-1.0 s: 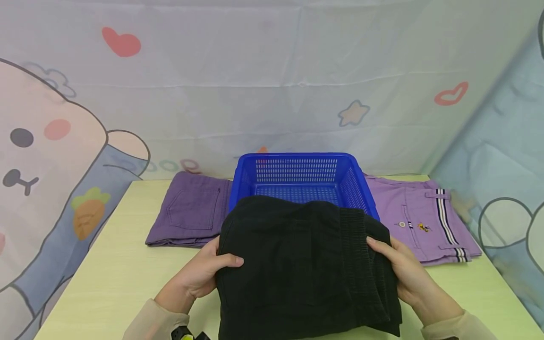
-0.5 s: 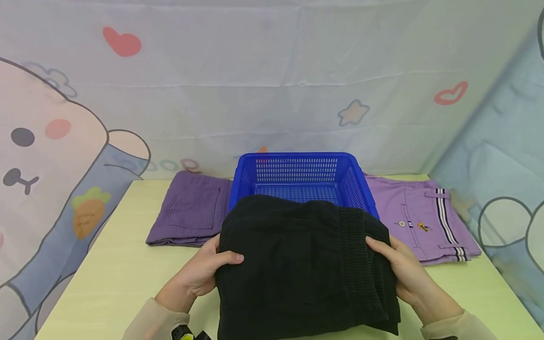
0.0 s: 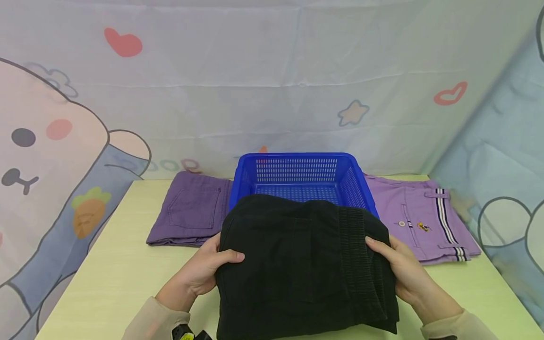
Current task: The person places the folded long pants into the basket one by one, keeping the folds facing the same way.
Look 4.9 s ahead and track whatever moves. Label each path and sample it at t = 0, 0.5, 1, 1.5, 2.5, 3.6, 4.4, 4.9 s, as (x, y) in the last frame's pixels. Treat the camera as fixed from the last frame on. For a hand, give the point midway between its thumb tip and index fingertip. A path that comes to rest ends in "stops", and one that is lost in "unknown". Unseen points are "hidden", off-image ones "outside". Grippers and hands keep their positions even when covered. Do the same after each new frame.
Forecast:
folded black pants: (305, 266) (305, 266) (305, 264) (306, 264) (305, 262) (306, 258) stops
left hand: (246, 240) (246, 238) (246, 238) (246, 236) (246, 232) (246, 228) stops
right hand: (357, 231) (357, 229) (357, 227) (357, 226) (357, 228) (357, 223) (358, 218) (358, 216)

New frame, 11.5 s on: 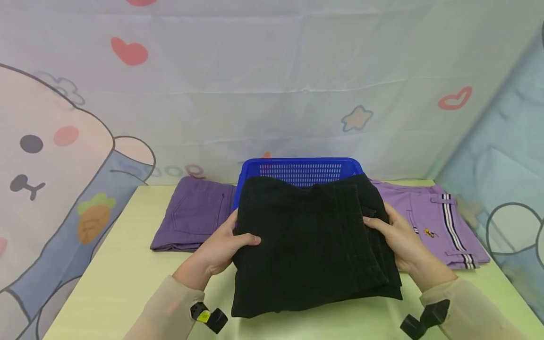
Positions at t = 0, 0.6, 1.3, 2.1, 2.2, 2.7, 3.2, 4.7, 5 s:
folded black pants: (312, 245) (312, 244) (313, 246) (313, 242) (314, 240) (315, 235) (315, 231) (313, 222) (313, 221)
left hand: (257, 217) (253, 213) (256, 218) (255, 212) (255, 211) (256, 208) (253, 205) (249, 200) (249, 200)
right hand: (357, 204) (355, 204) (353, 208) (354, 203) (354, 202) (355, 197) (355, 193) (352, 185) (351, 184)

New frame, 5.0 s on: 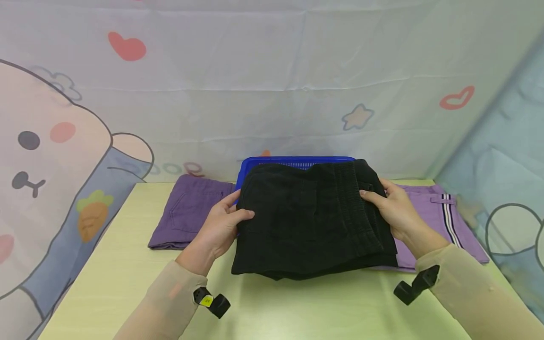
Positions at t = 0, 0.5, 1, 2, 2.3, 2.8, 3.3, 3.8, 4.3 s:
folded black pants: (313, 220) (313, 220) (312, 220) (312, 215) (311, 213) (310, 212) (309, 209) (308, 209) hidden
left hand: (249, 199) (249, 200) (249, 200) (250, 195) (249, 193) (248, 191) (247, 189) (247, 187) unknown
right hand: (351, 183) (350, 184) (350, 185) (350, 180) (350, 178) (348, 177) (346, 174) (345, 173) unknown

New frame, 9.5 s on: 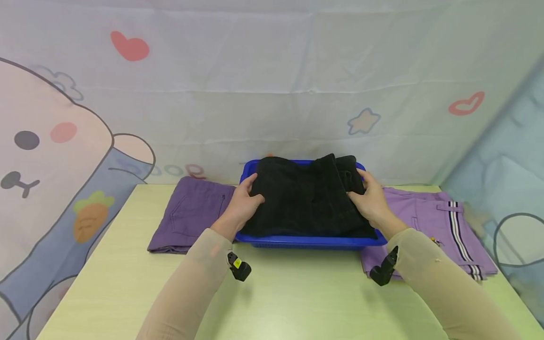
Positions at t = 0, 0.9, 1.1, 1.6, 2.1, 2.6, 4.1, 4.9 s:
folded black pants: (308, 198) (307, 203) (306, 204) (305, 207) stops
left hand: (259, 184) (259, 191) (260, 192) (268, 197) (265, 200) (262, 202) (268, 205) (269, 205)
right hand: (344, 180) (341, 183) (341, 184) (337, 190) (337, 189) (330, 203) (331, 208) (328, 210)

